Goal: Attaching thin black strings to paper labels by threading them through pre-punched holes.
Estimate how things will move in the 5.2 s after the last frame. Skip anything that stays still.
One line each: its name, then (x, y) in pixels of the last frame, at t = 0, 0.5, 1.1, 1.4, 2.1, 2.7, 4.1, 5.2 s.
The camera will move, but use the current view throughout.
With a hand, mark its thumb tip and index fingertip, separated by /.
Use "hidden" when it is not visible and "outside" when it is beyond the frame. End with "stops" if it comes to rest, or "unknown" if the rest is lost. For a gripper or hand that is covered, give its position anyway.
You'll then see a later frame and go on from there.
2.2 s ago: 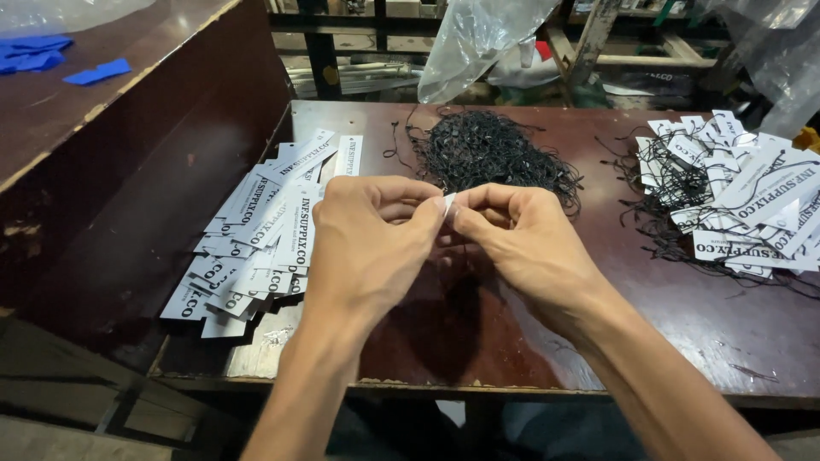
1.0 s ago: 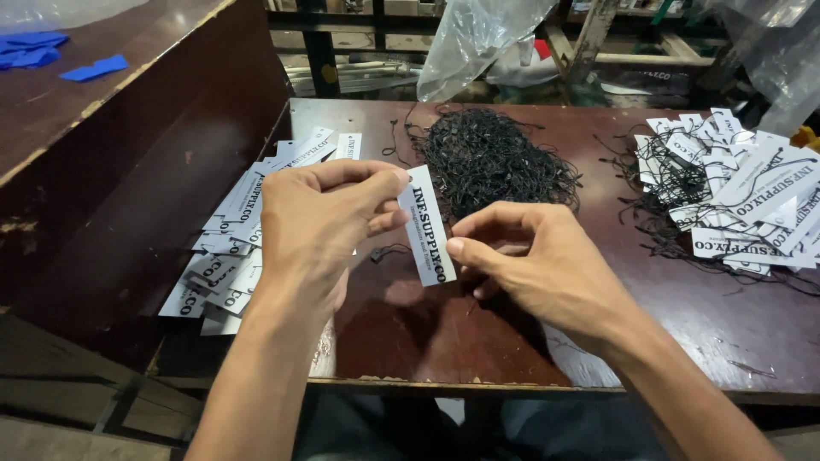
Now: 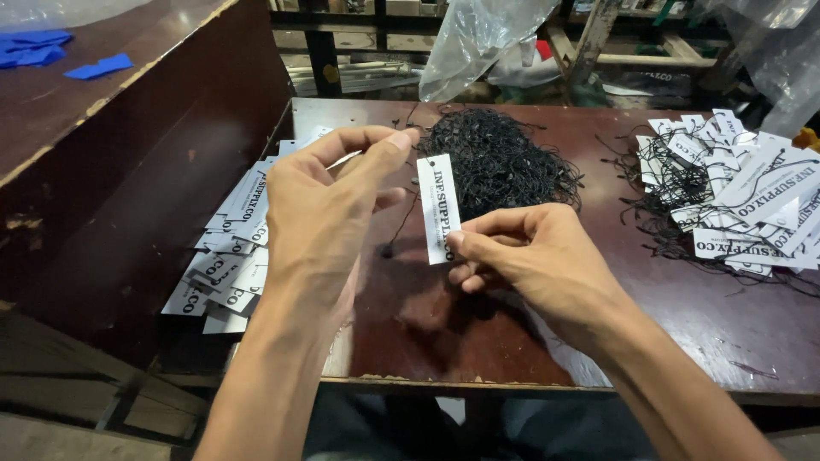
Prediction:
white printed paper label: (439, 209) (453, 175) (548, 141) (680, 146) (761, 166) (740, 175) stops
thin black string: (407, 209) (455, 230) (546, 173) (681, 172) (756, 194) hidden hidden hidden
left hand: (414, 134)/(405, 143) (449, 213)/(448, 213) (505, 257)/(500, 220) (488, 247)/(480, 222) (463, 242)/(469, 232) (455, 222)/(466, 217) (474, 132)/(505, 183) (442, 203)/(439, 205)
right hand: (449, 238)/(447, 249) (467, 206)/(458, 211) (556, 179)/(540, 180) (678, 177)/(677, 180) (758, 182)/(748, 194) (592, 169)/(605, 174) (539, 155)/(544, 171) (545, 164)/(547, 176)

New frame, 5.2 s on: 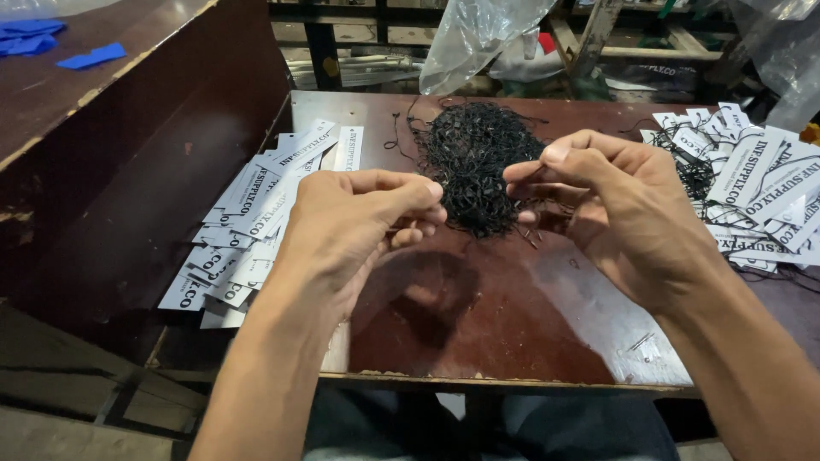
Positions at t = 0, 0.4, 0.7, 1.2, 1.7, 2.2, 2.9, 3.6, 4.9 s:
white printed paper label: (273, 204) (273, 204) (273, 204) (273, 204) hidden hidden hidden hidden (470, 217)
thin black string: (493, 192) (535, 232) (499, 219) (498, 222) (471, 225) (464, 238) (490, 262) (476, 266) (496, 245)
left hand: (441, 197)/(438, 199) (420, 190)/(422, 210) (467, 155)/(490, 235) (492, 238)/(496, 217) (416, 225)/(410, 208) (391, 220)/(391, 208) (331, 207)/(299, 175) (310, 200)/(296, 157) (491, 232)/(484, 206)
right hand: (546, 157)/(548, 169) (545, 163)/(534, 169) (500, 179)/(494, 196) (502, 208)/(491, 217) (538, 238)/(527, 232) (553, 252)/(547, 253) (556, 232)/(534, 220) (511, 226)/(495, 201) (493, 212)/(482, 215)

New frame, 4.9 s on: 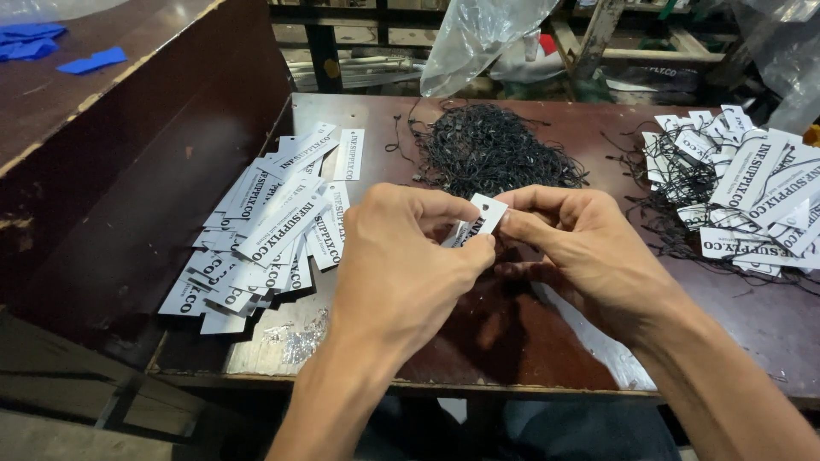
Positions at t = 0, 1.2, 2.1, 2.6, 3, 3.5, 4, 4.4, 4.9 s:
white printed paper label: (471, 224) (530, 305) (497, 242) (501, 229) (493, 209) (509, 195) (521, 181) (562, 165) (787, 162)
thin black string: (497, 250) (519, 266) (450, 245) (484, 190) (511, 216) (530, 241) (534, 225) (567, 190) (791, 189)
left hand: (492, 238)/(485, 211) (507, 234)/(514, 227) (461, 178)/(465, 180) (485, 181)/(489, 174) (527, 228)/(520, 240) (542, 266)/(540, 276) (549, 281)/(548, 295) (578, 300)/(578, 279) (467, 244)/(479, 256)
right hand: (494, 216)/(483, 219) (500, 225)/(480, 238) (499, 251)/(487, 260) (502, 240)/(498, 246) (512, 223)/(499, 229) (520, 204)/(509, 210) (528, 203)/(520, 197) (571, 190)/(567, 186) (784, 178)/(795, 172)

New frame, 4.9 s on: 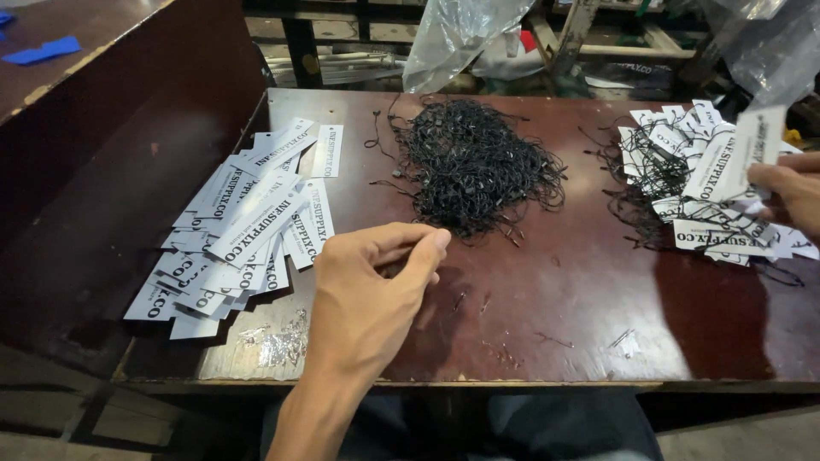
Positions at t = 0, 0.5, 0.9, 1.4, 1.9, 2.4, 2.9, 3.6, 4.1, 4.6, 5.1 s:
white printed paper label: (258, 223) (258, 223) (258, 223) (258, 223) (258, 223) (258, 223) (258, 223) (258, 223) (258, 223) (278, 195) (295, 172)
thin black string: hidden hidden hidden (481, 200) (469, 187) (454, 197) (431, 201) (440, 204) (476, 202) (458, 239) (465, 244)
left hand: (442, 237)/(455, 249) (441, 241)/(456, 266) (442, 241)/(459, 269) (460, 203)/(470, 214) (461, 140)/(483, 191) (455, 154)/(458, 159) (420, 159)/(421, 160) (453, 181)/(444, 185) (374, 209)/(376, 221) (292, 215)/(260, 174) (310, 190)/(300, 160)

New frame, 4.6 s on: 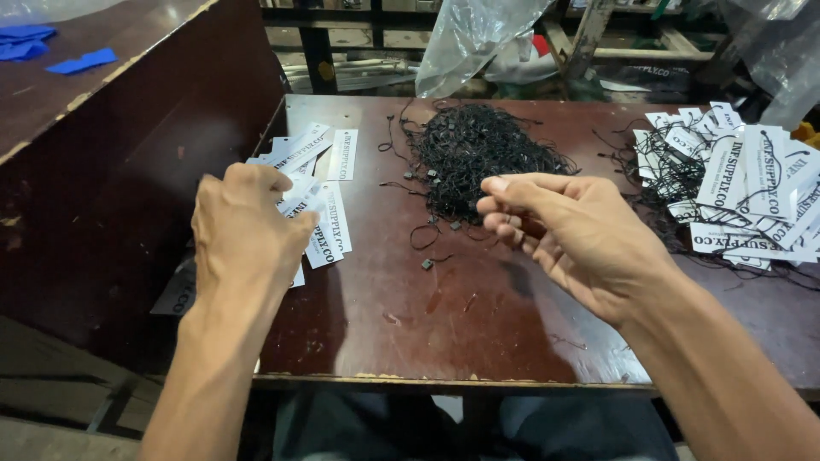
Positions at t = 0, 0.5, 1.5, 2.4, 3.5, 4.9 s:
white printed paper label: (298, 192) (316, 174) (461, 188) (462, 257) (470, 256) (460, 254)
left hand: (310, 216)/(280, 177) (328, 192)/(319, 164) (466, 203)/(458, 186) (465, 209)/(466, 185) (471, 237)/(463, 199) (462, 228)/(461, 183)
right hand: (494, 189)/(479, 190) (492, 187)/(476, 186) (467, 199)/(453, 209) (466, 205)/(450, 246) (458, 209)/(452, 247) (462, 210)/(457, 217)

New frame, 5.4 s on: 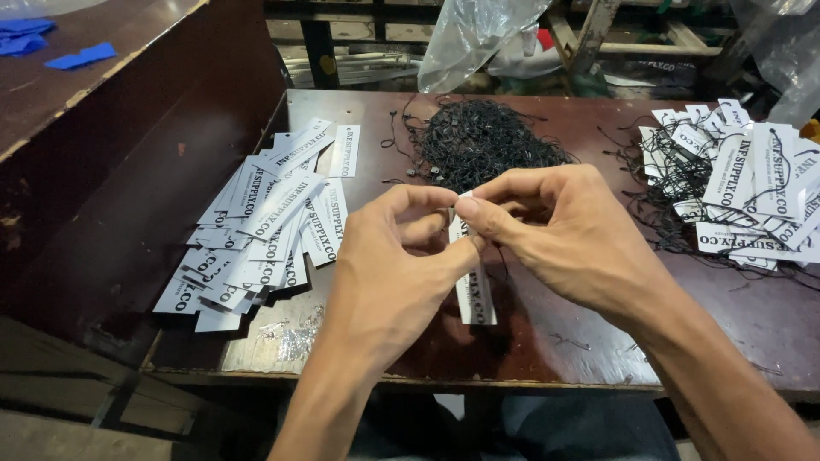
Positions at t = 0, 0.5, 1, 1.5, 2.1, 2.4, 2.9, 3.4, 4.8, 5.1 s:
white printed paper label: (470, 261) (487, 268) (455, 236) (451, 223) (452, 202) (461, 189) (490, 160) (753, 150) (772, 175) (772, 175)
thin black string: (500, 254) (470, 232) (426, 233) (429, 226) (466, 215) (480, 239) (495, 201) (755, 180) hidden hidden
left hand: (471, 236)/(465, 216) (465, 218)/(462, 229) (428, 191)/(432, 199) (422, 176)/(427, 187) (463, 221)/(460, 221) (481, 253)/(481, 255) (496, 279)/(497, 285) (471, 264)/(476, 270) (459, 210)/(464, 190) (471, 197)/(460, 187)
right hand: (458, 210)/(451, 225) (465, 214)/(452, 234) (474, 271)/(466, 279) (466, 250)/(462, 258) (474, 228)/(465, 232) (478, 215)/(473, 219) (508, 192)/(495, 188) (750, 174)/(765, 170) (497, 172)/(496, 160) (498, 153)/(491, 158)

